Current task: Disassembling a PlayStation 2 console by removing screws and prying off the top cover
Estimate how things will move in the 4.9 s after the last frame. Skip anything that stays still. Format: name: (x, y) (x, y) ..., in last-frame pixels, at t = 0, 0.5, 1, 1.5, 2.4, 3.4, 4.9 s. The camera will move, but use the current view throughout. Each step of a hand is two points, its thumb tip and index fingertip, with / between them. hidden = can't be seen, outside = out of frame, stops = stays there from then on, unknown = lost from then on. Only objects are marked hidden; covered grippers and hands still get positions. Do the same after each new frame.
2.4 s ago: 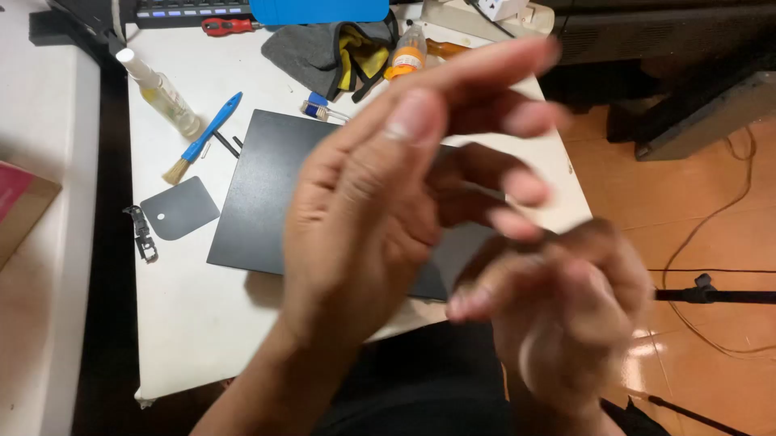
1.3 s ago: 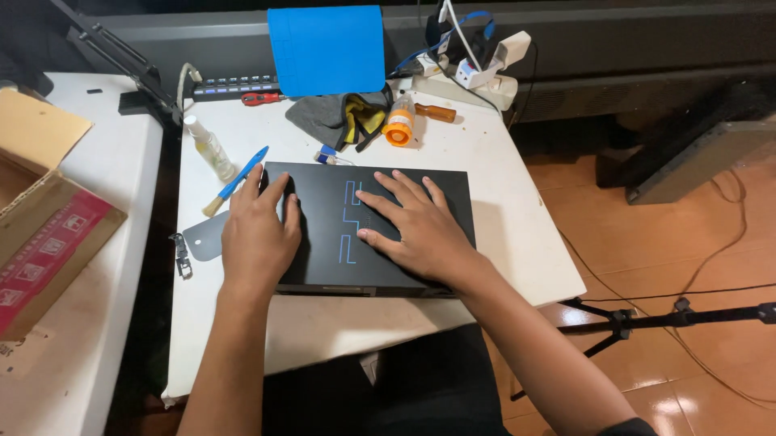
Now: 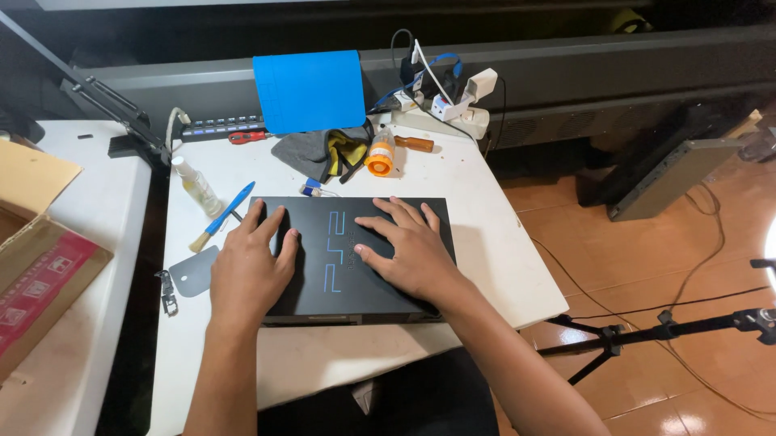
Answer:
black PlayStation 2 console: (352, 259) (352, 259) (352, 259) (352, 259) (352, 259) (349, 244) (367, 238)
left hand: (291, 232)/(283, 210) (291, 235)/(282, 212) (307, 237)/(288, 212) (301, 230)/(278, 211) (281, 244)/(276, 215) (254, 233)/(238, 202) (269, 236)/(243, 204)
right hand: (358, 248)/(359, 224) (361, 249)/(357, 230) (361, 251)/(360, 234) (370, 239)/(366, 225) (381, 235)/(375, 208) (387, 223)/(382, 205) (441, 188)/(452, 155)

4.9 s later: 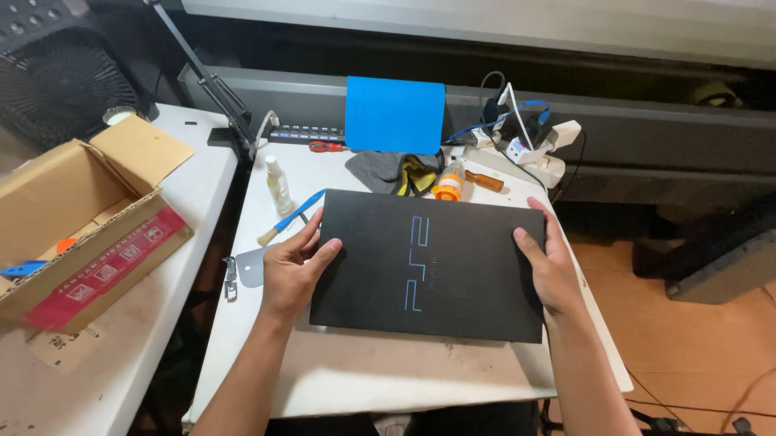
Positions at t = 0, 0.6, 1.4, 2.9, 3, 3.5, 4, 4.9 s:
black PlayStation 2 console: (429, 265) (453, 268) (436, 298) (433, 313) stops
black precision screwdriver: hidden hidden (386, 222) (386, 222) (386, 222) (399, 212) (476, 277) (510, 360)
left hand: (335, 243)/(317, 208) (344, 291)/(325, 234) (339, 327)/(337, 308) (342, 215)/(345, 206) (348, 209)/(355, 202) (372, 219)/(377, 213) (475, 316)/(488, 252) (493, 364)/(491, 355)
right hand: (514, 230)/(528, 199) (553, 285)/(599, 247) (522, 333)/(548, 298) (445, 300)/(439, 248) (438, 270)/(439, 236) (459, 247)/(445, 239) (465, 259)/(441, 246) (459, 261)/(445, 248)

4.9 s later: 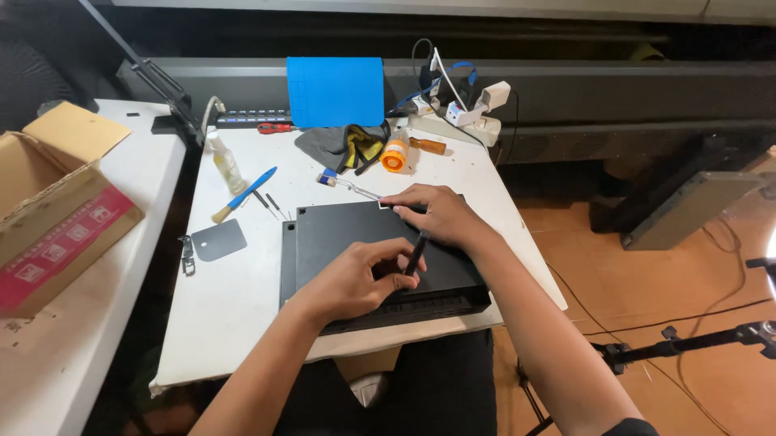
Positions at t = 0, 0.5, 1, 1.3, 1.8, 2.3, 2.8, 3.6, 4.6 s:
black precision screwdriver: (415, 258) (423, 239) (425, 235) (428, 239) (420, 235) (413, 237) (414, 237) (417, 236) (401, 239)
left hand: (418, 280)/(416, 273) (413, 270)/(420, 263) (411, 268)/(425, 261) (410, 274)/(414, 260) (417, 264)/(420, 262) (417, 268)/(414, 264) (411, 272)/(411, 271) (410, 271)/(399, 270) (416, 277)/(403, 258)
right hand: (395, 208)/(382, 199) (409, 229)/(424, 224) (404, 237)/(411, 221) (406, 242)/(410, 227) (414, 235)/(426, 213) (406, 246)/(403, 233) (409, 250)/(403, 244) (417, 246)/(410, 241) (407, 245)/(416, 241)

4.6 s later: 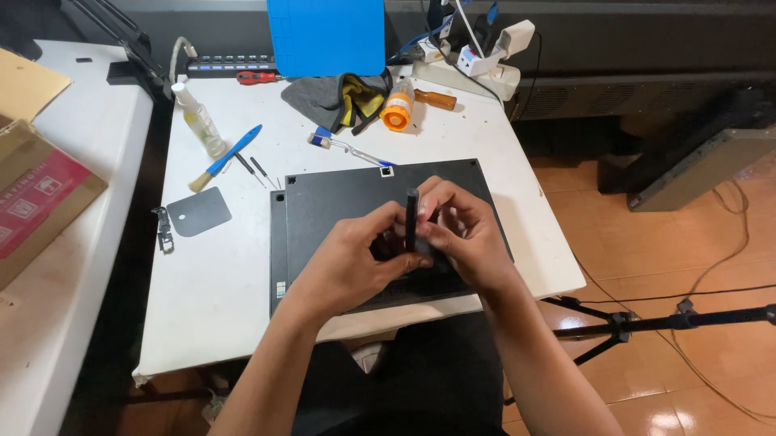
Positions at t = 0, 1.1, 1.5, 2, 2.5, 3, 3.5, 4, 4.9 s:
black precision screwdriver: (411, 224) (416, 223) (417, 221) (419, 222) (405, 221) (423, 221) (420, 218) (430, 224) (381, 231)
right hand: (416, 226)/(426, 220) (418, 227)/(405, 228) (415, 235)/(396, 223) (437, 220)/(392, 196) (462, 190)/(406, 192) (405, 231)/(409, 217) (404, 232)/(406, 212) (417, 241)/(405, 232) (389, 252)/(395, 227)

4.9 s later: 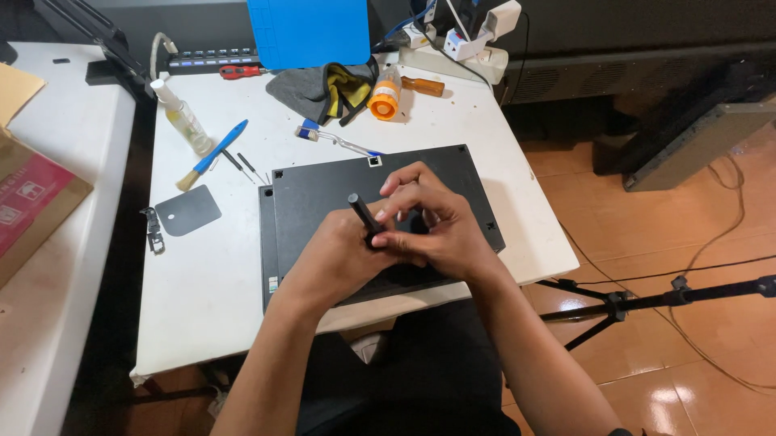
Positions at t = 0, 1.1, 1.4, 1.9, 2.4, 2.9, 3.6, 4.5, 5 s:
black precision screwdriver: (367, 222) (402, 217) (406, 213) (390, 212) (390, 210) (355, 193) (230, 209) (253, 219) (340, 99)
left hand: (409, 248)/(396, 241) (406, 251)/(399, 240) (412, 244)/(405, 234) (406, 240)/(393, 227) (404, 240)/(395, 223) (383, 216)/(373, 198) (256, 202)/(241, 201) (291, 218)/(268, 210) (364, 117)/(356, 106)
right hand: (376, 242)/(381, 216) (385, 235)/(398, 217) (403, 234)/(387, 213) (386, 230)/(380, 208) (404, 198)/(392, 185) (445, 269)/(455, 200) (447, 264)/(472, 190) (471, 239)/(483, 180) (378, 189)/(382, 156)

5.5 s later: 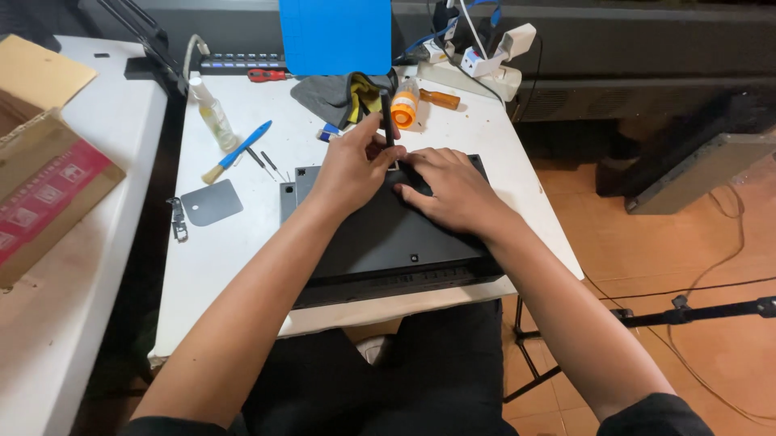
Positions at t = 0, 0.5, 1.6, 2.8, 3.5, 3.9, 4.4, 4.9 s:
black precision screwdriver: (389, 125) (393, 112) (367, 115) (391, 132) (379, 122) (384, 123) stops
left hand: (401, 149)/(392, 140) (399, 145)/(403, 134) (392, 136)/(381, 123) (408, 146)/(395, 141) (395, 137)/(389, 125) (401, 138)/(398, 116) (397, 151)/(390, 86) (393, 149)/(391, 84)

